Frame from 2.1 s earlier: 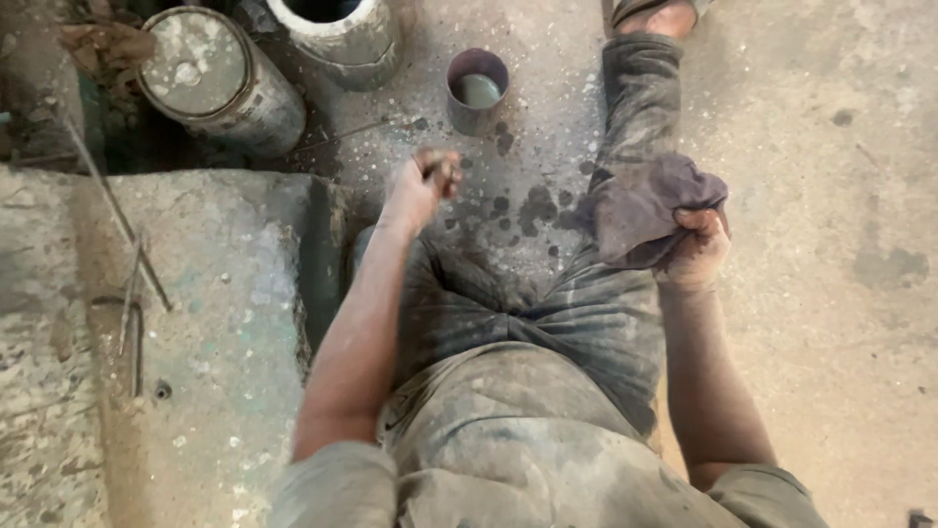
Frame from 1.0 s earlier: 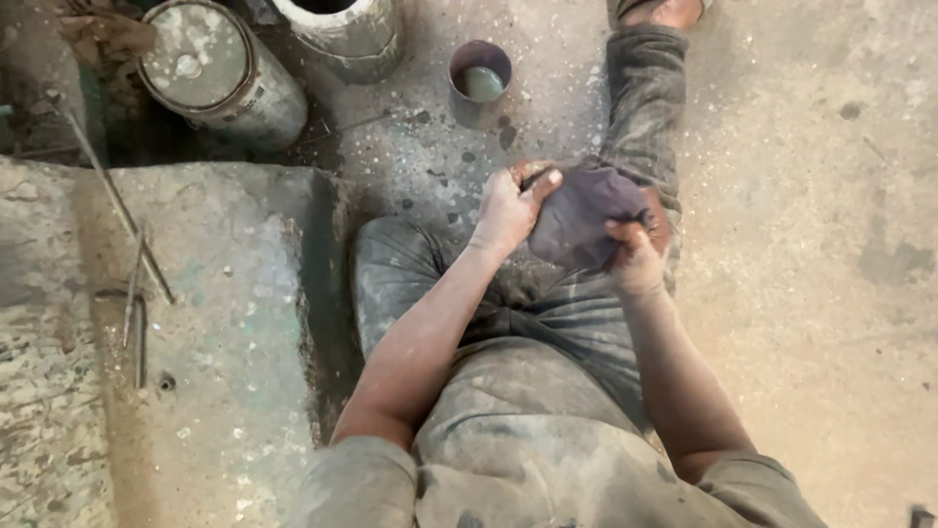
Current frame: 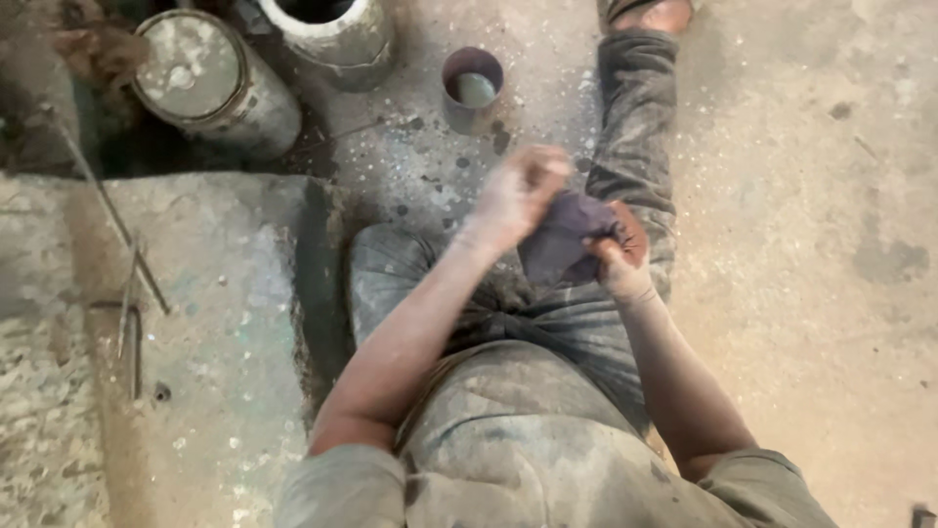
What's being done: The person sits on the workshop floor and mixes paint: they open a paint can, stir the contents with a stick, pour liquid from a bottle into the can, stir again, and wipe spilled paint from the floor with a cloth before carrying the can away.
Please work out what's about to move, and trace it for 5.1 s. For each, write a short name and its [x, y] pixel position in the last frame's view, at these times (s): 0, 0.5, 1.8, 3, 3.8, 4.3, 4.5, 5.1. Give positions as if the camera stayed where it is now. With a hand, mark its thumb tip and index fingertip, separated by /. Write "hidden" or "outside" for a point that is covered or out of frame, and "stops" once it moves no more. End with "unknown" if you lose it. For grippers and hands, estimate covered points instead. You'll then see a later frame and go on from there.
purple cloth rag: [564, 239] [584, 227] [537, 178] [539, 240] [552, 207] [511, 213] [519, 125] [486, 94]
left hand: [553, 160]/[556, 148] [509, 173]/[508, 160] [541, 218]/[541, 190] [530, 175]/[520, 155] [554, 265]/[567, 232] [510, 222]/[500, 212] [440, 191]/[430, 162] [432, 226]/[420, 201]
right hand: [595, 246]/[594, 219] [609, 236]/[619, 203] [622, 195]/[638, 151] [603, 203]/[542, 194] [582, 205]/[567, 176] [526, 231]/[523, 192] [538, 137]/[538, 96] [454, 153]/[492, 131]

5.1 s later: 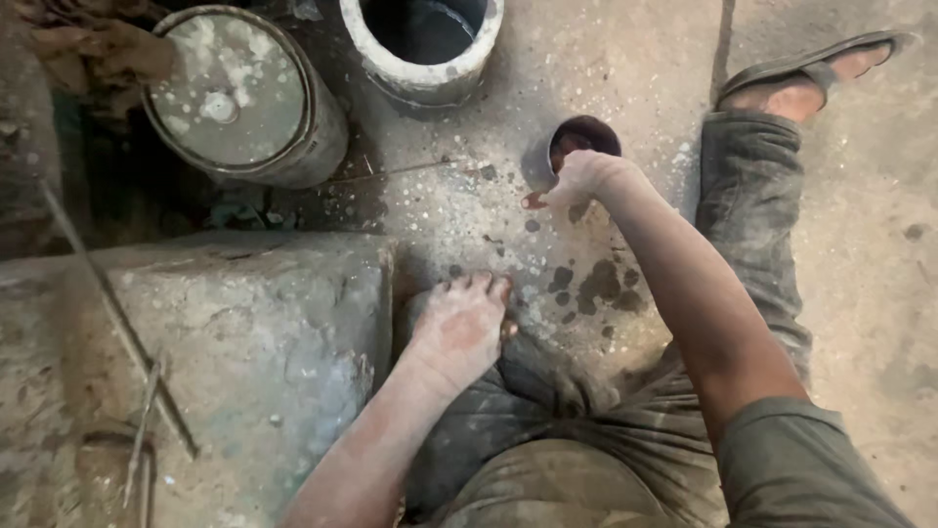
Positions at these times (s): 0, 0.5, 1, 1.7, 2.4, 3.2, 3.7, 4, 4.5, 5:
small open purple paint can: [577, 151] [577, 151] [576, 152] [585, 180] [704, 304] [639, 29] outside outside outside outside
left hand: [513, 329]/[500, 294] [519, 337]/[509, 302] [519, 344]/[509, 313] [535, 317]/[535, 276] outside [338, 526]/[265, 505] [456, 444]/[397, 446] outside outside outside
right hand: [525, 214]/[562, 184] [530, 204]/[566, 196] [555, 222]/[572, 189] [561, 218]/[570, 216] [696, 330]/[673, 315] [591, 105]/[583, 70] outside outside outside outside

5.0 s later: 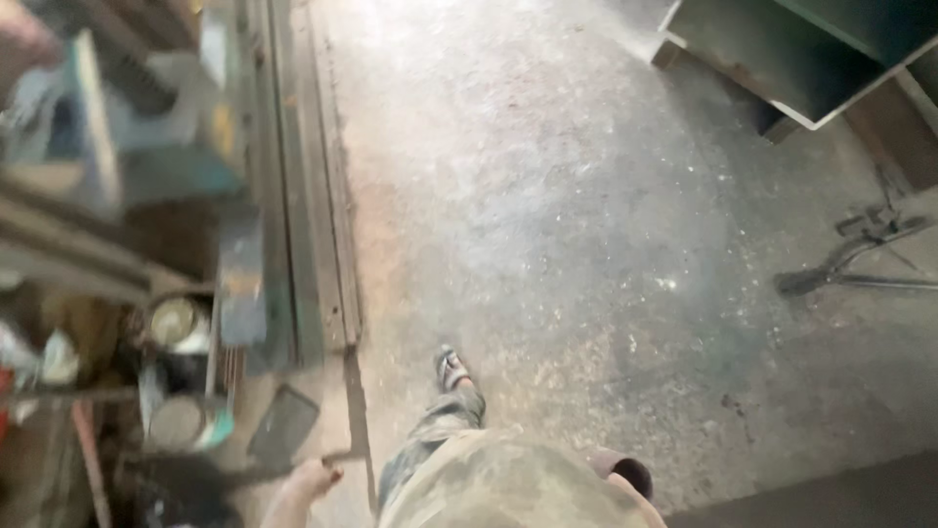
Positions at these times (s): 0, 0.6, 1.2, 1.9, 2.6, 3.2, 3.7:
small open purple paint can: [623, 474] [627, 338] [591, 84] outside outside outside outside
left hand: [354, 464]/[331, 464] [424, 166]/[413, 166] [360, 143]/[359, 153] [354, 17]/[345, 34] outside outside outside
right hand: [587, 481]/[595, 485] [567, 313]/[573, 325] [570, 95]/[576, 107] outside outside outside outside

